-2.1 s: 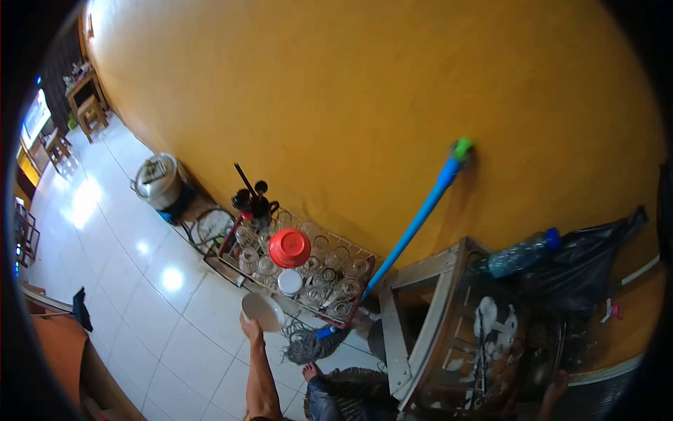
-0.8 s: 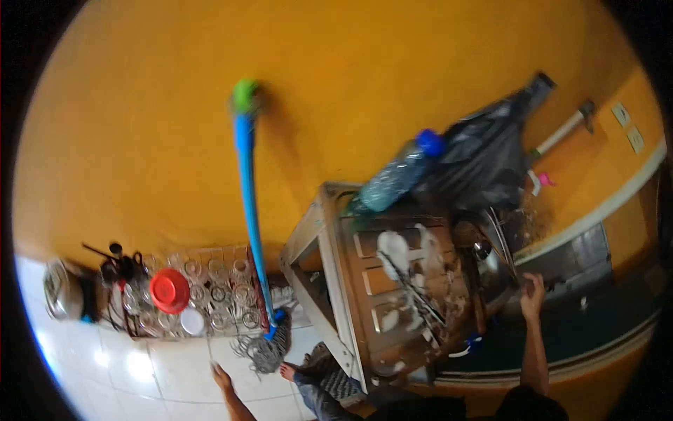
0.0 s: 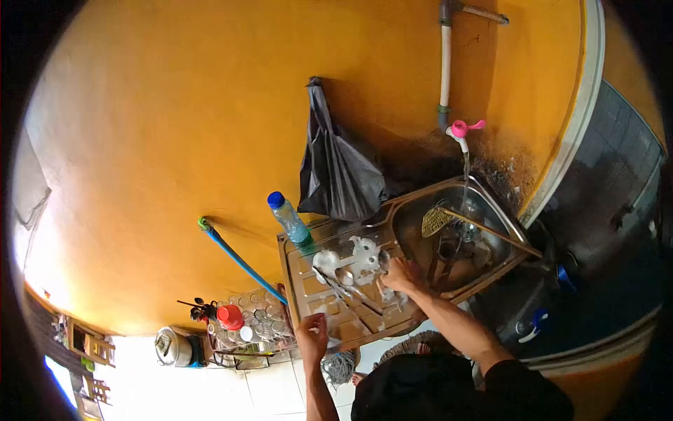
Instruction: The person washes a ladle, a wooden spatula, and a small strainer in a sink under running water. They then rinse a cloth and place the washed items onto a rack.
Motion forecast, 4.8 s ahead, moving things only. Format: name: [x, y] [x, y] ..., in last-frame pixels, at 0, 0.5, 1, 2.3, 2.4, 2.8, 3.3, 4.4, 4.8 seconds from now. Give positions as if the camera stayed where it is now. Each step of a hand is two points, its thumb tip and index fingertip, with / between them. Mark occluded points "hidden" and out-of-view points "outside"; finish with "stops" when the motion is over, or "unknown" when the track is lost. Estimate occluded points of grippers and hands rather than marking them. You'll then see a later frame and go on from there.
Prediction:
bunch of spoons and black chopsticks: [347, 294] [349, 291] [338, 282] [457, 198] [457, 202] [459, 191] [462, 179] [462, 183] [464, 194]
small metal utensil: [384, 260] [455, 186] [456, 165] hidden hidden hidden hidden hidden hidden
left hand: [318, 320]/[316, 318] [367, 294]/[349, 299] [353, 295]/[346, 298] [464, 207]/[465, 206] [462, 207]/[457, 199] [453, 205]/[442, 211] [451, 186]/[458, 188] [455, 195]/[463, 198] [467, 206]/[473, 219]
right hand: [384, 274]/[393, 271] [449, 194]/[450, 198] [454, 173]/[455, 177] [461, 187]/[459, 190] [455, 189]/[454, 192] [462, 169]/[463, 170] [463, 160]/[468, 163] [459, 175]/[462, 187] [453, 196]/[457, 205]

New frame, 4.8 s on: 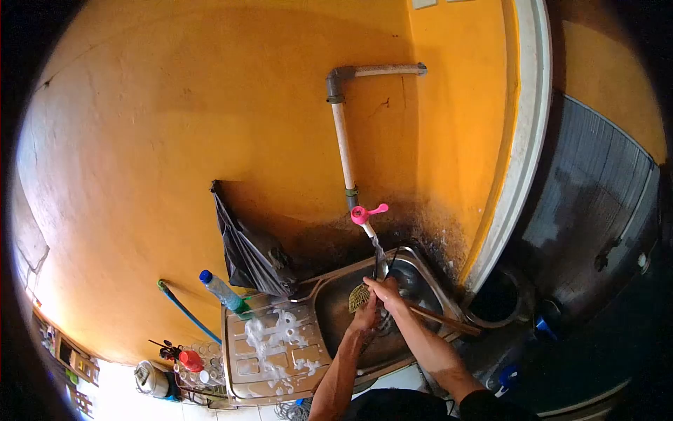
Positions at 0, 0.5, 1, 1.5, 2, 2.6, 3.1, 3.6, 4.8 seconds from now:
bunch of spoons and black chopsticks: [380, 276] [369, 293] [371, 292] [366, 289] [381, 285] [381, 285] [382, 283] [381, 286] [379, 268]
left hand: [372, 292]/[381, 303] [360, 314]/[364, 330] [360, 310]/[359, 327] [360, 307]/[366, 317] [367, 309]/[369, 318] [367, 292]/[378, 304] [375, 292]/[384, 308] [376, 290]/[383, 304] [371, 286]/[375, 285]
right hand: [367, 278]/[373, 286] [369, 264]/[372, 268] [372, 260]/[374, 269] [370, 252]/[368, 261] [388, 239]/[387, 245] [372, 263]/[376, 269] [376, 265]/[381, 271] [379, 271]/[381, 273] [381, 240]/[379, 244]

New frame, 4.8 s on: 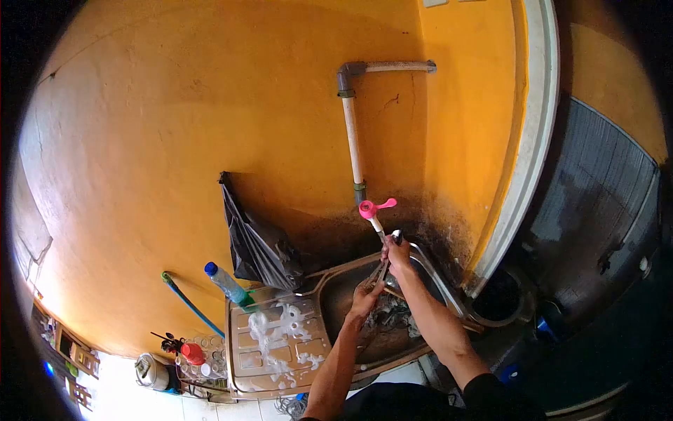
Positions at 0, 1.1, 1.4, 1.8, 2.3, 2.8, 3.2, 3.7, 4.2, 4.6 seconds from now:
left hand: [377, 280]/[381, 280] [362, 275]/[370, 276] [376, 280]/[378, 284] [377, 291]/[381, 291] [382, 291]/[382, 289] [381, 292]/[380, 287] [383, 293]/[382, 286] [392, 290]/[391, 285] [386, 292]/[386, 294] [375, 288]/[385, 289]
right hand: [388, 235]/[386, 239] [388, 245]/[386, 251] [385, 244]/[383, 250] [381, 252]/[379, 262] [374, 252]/[369, 256] [384, 252]/[380, 253] [380, 254]/[381, 258] [378, 257]/[380, 265] [375, 263]/[375, 267] [381, 255]/[381, 257]

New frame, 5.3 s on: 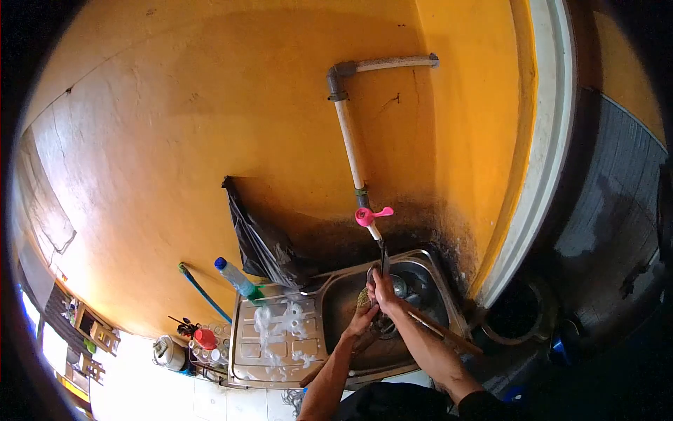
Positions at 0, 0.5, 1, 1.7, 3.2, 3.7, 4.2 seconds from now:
bunch of spoons and black chopsticks: [379, 276] [361, 295] [315, 289] [161, 310] [190, 325] [184, 326] [184, 326]
wire strainer with wooden handle: [421, 319] [421, 319] [421, 319] [421, 319] [421, 319] [421, 319] [406, 302]
left hand: [377, 304]/[381, 303] [371, 309]/[372, 299] [319, 300]/[322, 294] [169, 308]/[171, 308] [186, 324]/[184, 324] [183, 331]/[178, 325] [218, 344]/[218, 340]
right hand: [373, 269]/[372, 274] [358, 295]/[361, 296] [312, 289]/[313, 282] [225, 308]/[222, 297] [286, 332]/[288, 322] [355, 334]/[359, 329] [414, 331]/[417, 309]

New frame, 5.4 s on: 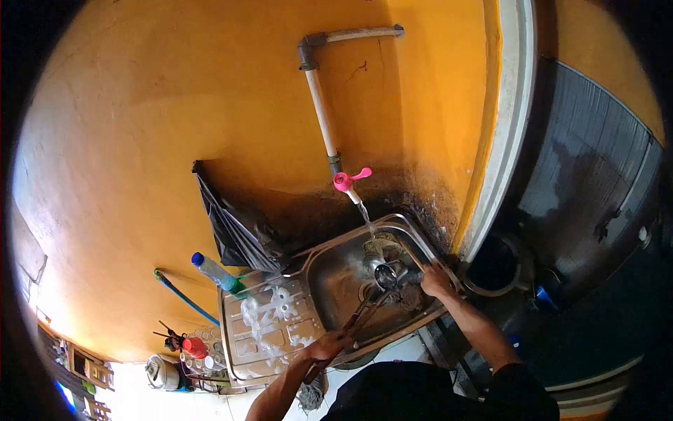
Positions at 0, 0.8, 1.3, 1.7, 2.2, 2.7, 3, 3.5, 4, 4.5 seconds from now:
wire strainer with wooden handle: [412, 260] [404, 274] stops
round steel ladle with dark wooden handle: [350, 321] [341, 327] [317, 310] [300, 296] [352, 263] [370, 234] [369, 229] [372, 215] [370, 219] [361, 243]
steel ladle with reddish wooden handle: [367, 314] [367, 316] [402, 241] [405, 220] [396, 212] [386, 225] [379, 227] [379, 226] [376, 224] [365, 242]
left hand: [350, 341]/[348, 340] [330, 346]/[334, 346] [267, 304]/[310, 315] [309, 297]/[308, 297] [358, 268]/[354, 270] [383, 238]/[381, 238] [377, 232]/[373, 227] [379, 226]/[372, 223] [374, 227]/[364, 226] [367, 251]/[358, 248]
right hand: [424, 281]/[427, 273] [359, 330]/[354, 318] [396, 258]/[397, 256] [393, 234]/[396, 232] [383, 228]/[384, 228] [380, 240]/[379, 237] [374, 239]/[372, 234] [374, 233]/[372, 227] [360, 247]/[363, 235] [346, 260]/[349, 255]

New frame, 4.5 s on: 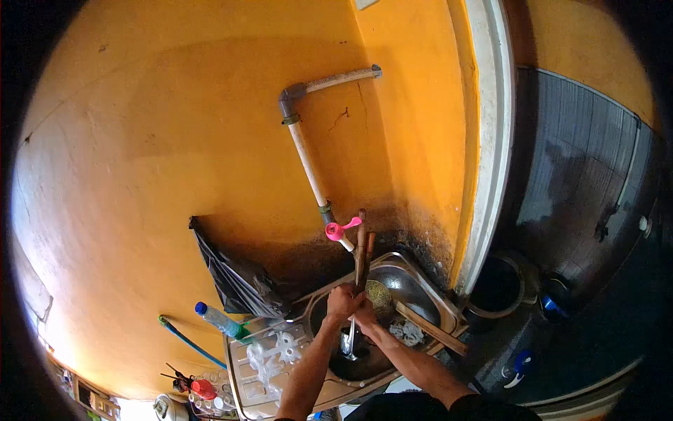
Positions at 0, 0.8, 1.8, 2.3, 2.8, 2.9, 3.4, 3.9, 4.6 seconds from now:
round steel ladle with dark wooden handle: [359, 286] [382, 251] [405, 252] [399, 254] [399, 256] [405, 256] [397, 258] [411, 292] [385, 292]
steel ladle with reddish wooden handle: [364, 284] [377, 257] [397, 259] [390, 259] [395, 260] [397, 261] [393, 264] [398, 288] [390, 279]
left hand: [365, 295]/[356, 291] [323, 329]/[326, 326] [348, 304]/[363, 291] [354, 319]/[363, 318] [368, 322]/[377, 319] [369, 322]/[379, 318] [372, 319]/[383, 317] [375, 281]/[388, 279] [399, 277]/[404, 278]
right hand: [345, 304]/[348, 299] [363, 252]/[369, 254] [384, 255]/[392, 258] [378, 254]/[381, 262] [379, 265]/[389, 264] [380, 264]/[389, 263] [379, 266]/[382, 271] [417, 278]/[406, 281] [357, 266]/[354, 267]

